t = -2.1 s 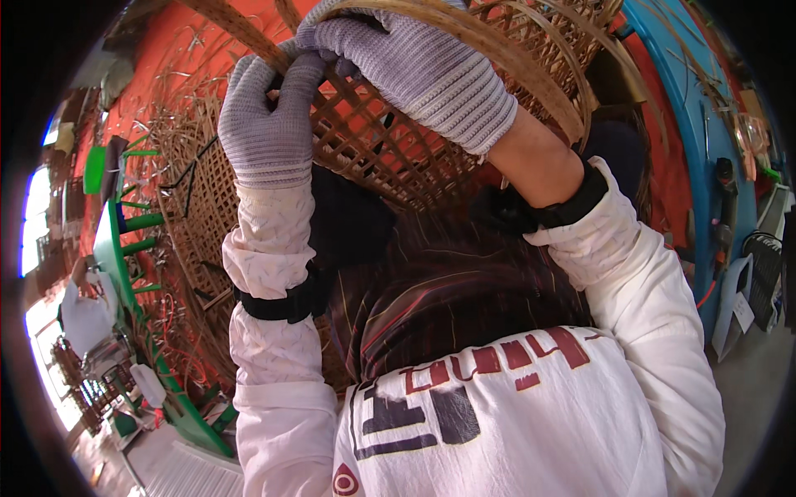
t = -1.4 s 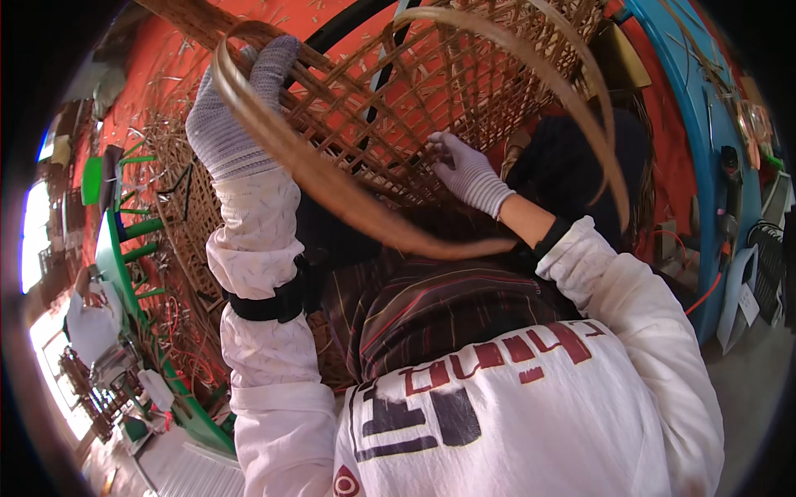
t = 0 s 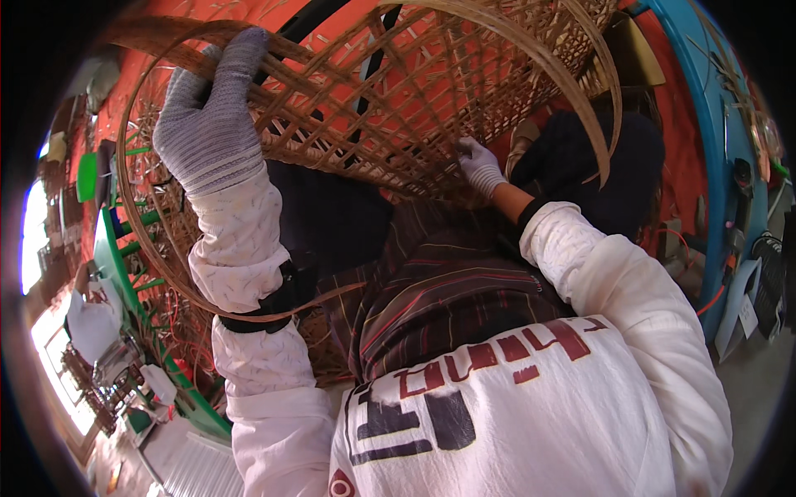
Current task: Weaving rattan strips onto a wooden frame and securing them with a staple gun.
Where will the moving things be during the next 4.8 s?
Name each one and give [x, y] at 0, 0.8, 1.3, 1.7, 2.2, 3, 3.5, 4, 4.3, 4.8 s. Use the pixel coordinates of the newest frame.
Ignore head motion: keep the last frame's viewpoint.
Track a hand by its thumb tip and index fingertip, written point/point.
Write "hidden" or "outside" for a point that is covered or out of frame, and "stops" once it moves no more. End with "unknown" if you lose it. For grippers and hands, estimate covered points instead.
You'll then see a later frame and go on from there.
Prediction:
black chair frame with woven rattan: [417, 99] [414, 104] [385, 116] [393, 117] [397, 109] [396, 113] [399, 114] [412, 90] [422, 76] [435, 79]
brown rattan strip: [168, 40] [167, 39] [162, 58] [207, 56] [176, 45] [182, 46] [185, 50] [159, 39] [135, 41] [143, 17]
left hand: [246, 47]/[232, 48] [250, 42]/[234, 43] [207, 27]/[208, 37] [198, 30]/[201, 45] [208, 33]/[207, 36] [213, 16]/[221, 39] [215, 26]/[221, 43] [225, 36]/[219, 38] [257, 44]/[249, 42] [296, 77]/[280, 73]
right hand: [461, 156]/[456, 142] [472, 161]/[463, 149] [469, 187]/[462, 171] [459, 194]/[453, 185] [457, 183]/[457, 179] [464, 199]/[454, 186] [465, 195]/[463, 186] [438, 146]/[438, 139] [433, 127]/[435, 109] [442, 119]/[445, 98]

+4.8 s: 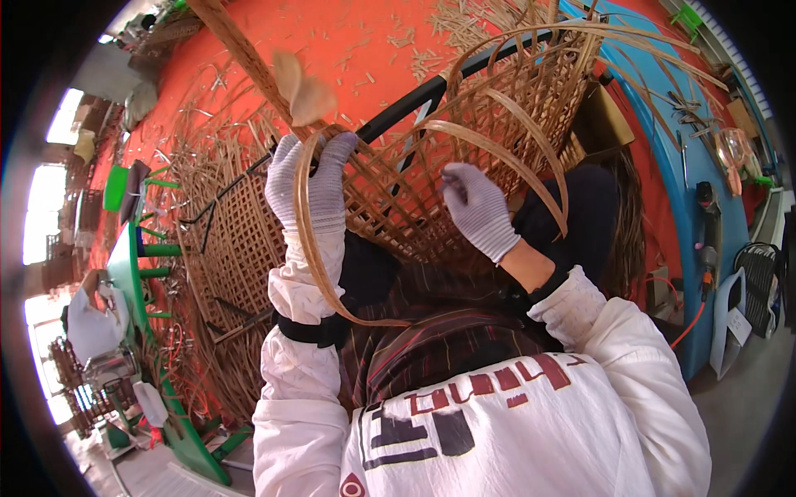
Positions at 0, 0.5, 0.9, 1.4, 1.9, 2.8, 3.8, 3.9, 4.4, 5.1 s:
black chair frame with woven rattan: [435, 155] [449, 170] [445, 172] [423, 210] [428, 200] [409, 207] [395, 222] [398, 221] [411, 213] [450, 181]
brown rattan strip: [246, 60] [275, 56] [266, 107] [301, 96] [488, 215] [359, 96] [325, 153] [318, 149] [323, 241] [342, 220]
left hand: [345, 144]/[334, 139] [341, 157]/[336, 146] [347, 194]/[351, 147] [320, 211]/[281, 153] [291, 179]/[327, 160] [289, 166]/[307, 163] [318, 238]/[300, 211] [331, 250]/[316, 217] [329, 238]/[333, 205] [324, 217]/[337, 178]
right hand: [442, 189]/[444, 172] [423, 113]/[411, 104] [409, 82]/[378, 82] [369, 194]/[349, 160] [358, 206]/[355, 192] [347, 190]/[347, 177] [324, 179]/[348, 182] [331, 189]/[352, 189] [326, 242]/[321, 230] [360, 230]/[362, 215]

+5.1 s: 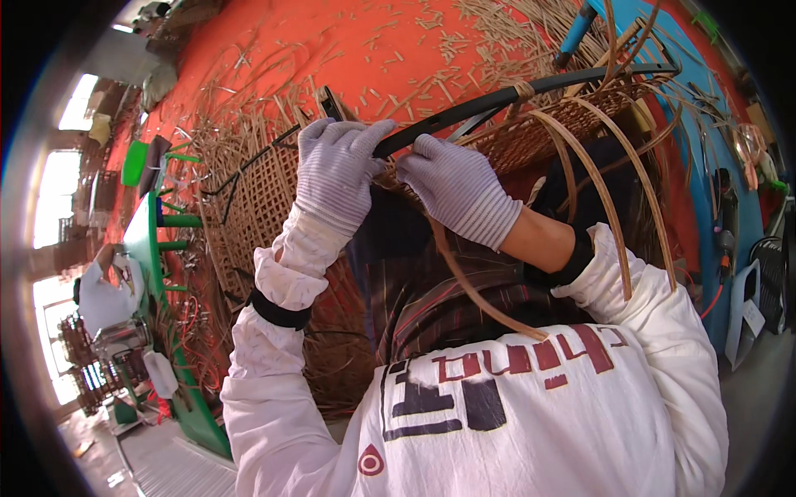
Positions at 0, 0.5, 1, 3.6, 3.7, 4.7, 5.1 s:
black chair frame with woven rattan: [498, 137] [497, 132] [495, 133] [442, 141] [441, 140] [399, 154] [427, 144]
brown rattan strip: [392, 168] [381, 242] [396, 250] [347, 249] [343, 253] [393, 55] [371, 69]
left hand: [374, 164]/[392, 125] [374, 161]/[390, 128] [373, 159]/[389, 123] [380, 100]/[404, 75] [381, 100]/[405, 75] [408, 219]/[370, 172] [417, 149]/[360, 123]
right hand: [408, 180]/[410, 166] [390, 161]/[395, 163] [379, 159]/[391, 171] [363, 239]/[362, 228] [362, 241]/[361, 229] [374, 118]/[364, 126] [354, 121]/[346, 114]

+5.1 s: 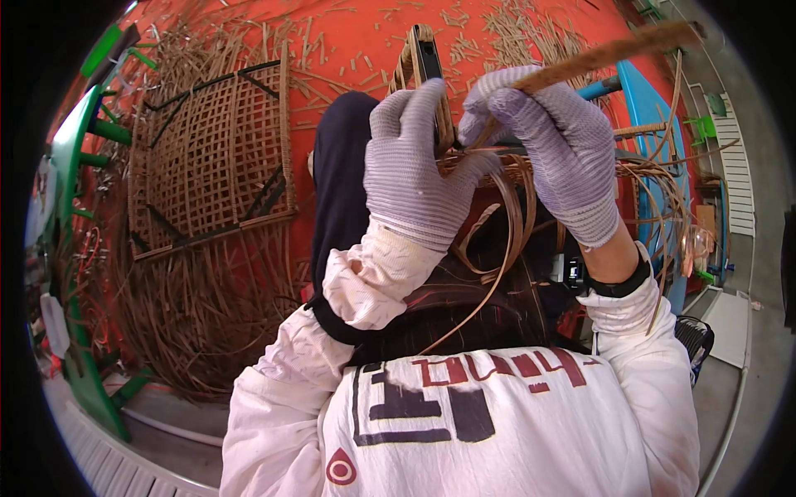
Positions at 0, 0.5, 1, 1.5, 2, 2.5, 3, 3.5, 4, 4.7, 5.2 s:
black chair frame with woven rattan: [504, 159] [502, 155] [504, 154] [516, 155] [513, 158] [536, 171] [569, 171] [570, 175] [566, 166] [549, 169] [546, 160]
brown rattan strip: [560, 75] [507, 48] [501, 76] [465, 82] [446, 136] [451, 145] [457, 160] [448, 163] [452, 167] [497, 174] [541, 163]
left hand: [481, 156]/[443, 96] [478, 151]/[455, 113] [478, 156]/[454, 120] [472, 163]/[442, 113] [449, 168]/[458, 129] [446, 162]/[477, 129] [442, 151]/[485, 125] [440, 152]/[483, 125] [441, 150]/[484, 121] [464, 163]/[478, 126] [442, 110]/[458, 84]
right hand: [496, 105]/[474, 86] [480, 82]/[456, 70] [517, 47]/[476, 58] [450, 67]/[457, 91] [428, 136]/[443, 137] [449, 70]/[453, 67] [471, 186]/[478, 173] [451, 179]/[465, 160] [473, 168]/[460, 171] [502, 156]/[496, 137] [495, 159]/[494, 142]

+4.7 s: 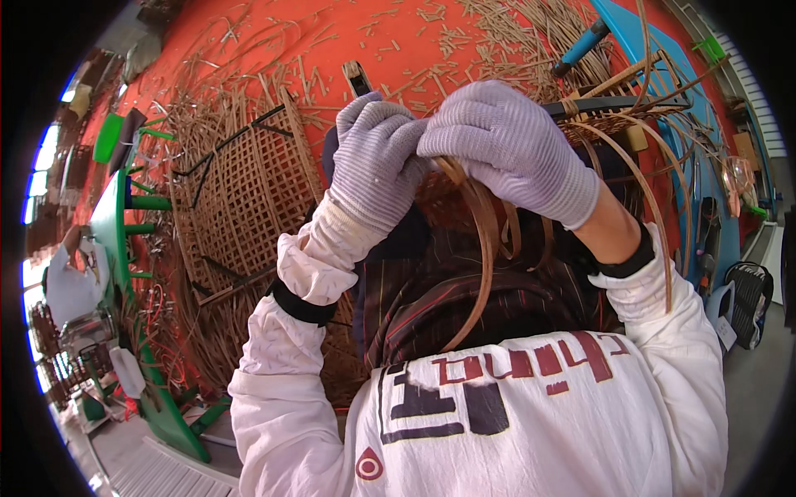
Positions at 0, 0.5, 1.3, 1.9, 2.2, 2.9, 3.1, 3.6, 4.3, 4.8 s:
black chair frame with woven rattan: [510, 143] [478, 140] [487, 136] [466, 149] [473, 149] [475, 147] [482, 142] [488, 148] [477, 143] [469, 139]
brown rattan strip: [445, 168] [488, 142] [489, 163] [447, 84] [406, 95] [440, 84] [417, 79] [396, 90] [418, 69] [435, 73]
left hand: [434, 162]/[432, 125] [379, 130]/[386, 102] [403, 160]/[410, 134] [368, 167]/[370, 150] [396, 184]/[393, 166] [402, 172]/[406, 153] [400, 177]/[403, 167] [398, 156]/[396, 135] [421, 157]/[408, 124] [414, 153]/[398, 126]
right hand: [448, 149]/[430, 136] [443, 154]/[436, 139] [440, 175]/[434, 161] [423, 119]/[416, 111] [402, 109]/[417, 117] [424, 114]/[412, 107] [404, 109]/[398, 106] [395, 106]/[420, 106] [409, 91]/[406, 95] [420, 95]/[412, 92]

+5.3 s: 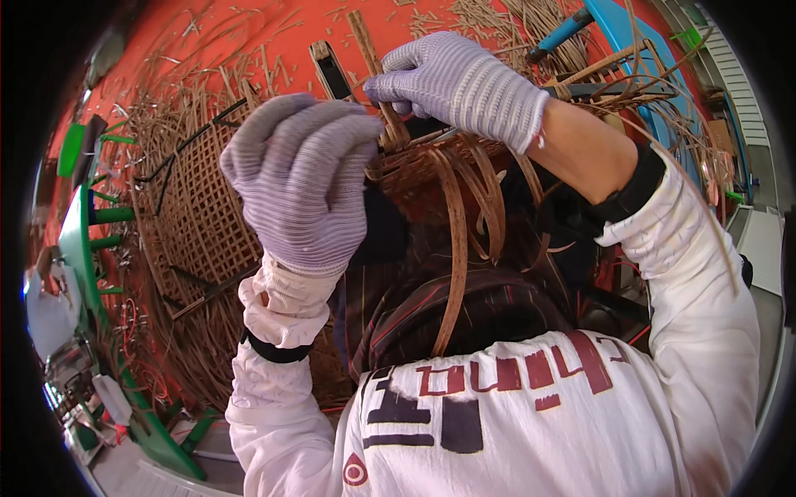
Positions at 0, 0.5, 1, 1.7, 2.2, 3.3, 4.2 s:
black chair frame with woven rattan: [473, 137] [492, 137] [527, 130] [520, 136] [525, 132] [512, 137] [512, 126]
brown rattan strip: [377, 77] [397, 121] [389, 128] [389, 150] [396, 152] [409, 109] [378, 113]
left hand: [374, 144]/[370, 126] [397, 134]/[403, 108] [395, 138]/[407, 103] [391, 142]/[410, 111] [392, 141]/[411, 110] [417, 134]/[403, 121] [389, 96]/[374, 91]
right hand: [370, 95]/[384, 102] [383, 66]/[388, 63] [429, 157]/[430, 142] [390, 158]/[380, 157] [407, 164]/[401, 153] [466, 115]/[454, 121] [435, 168]/[427, 125]

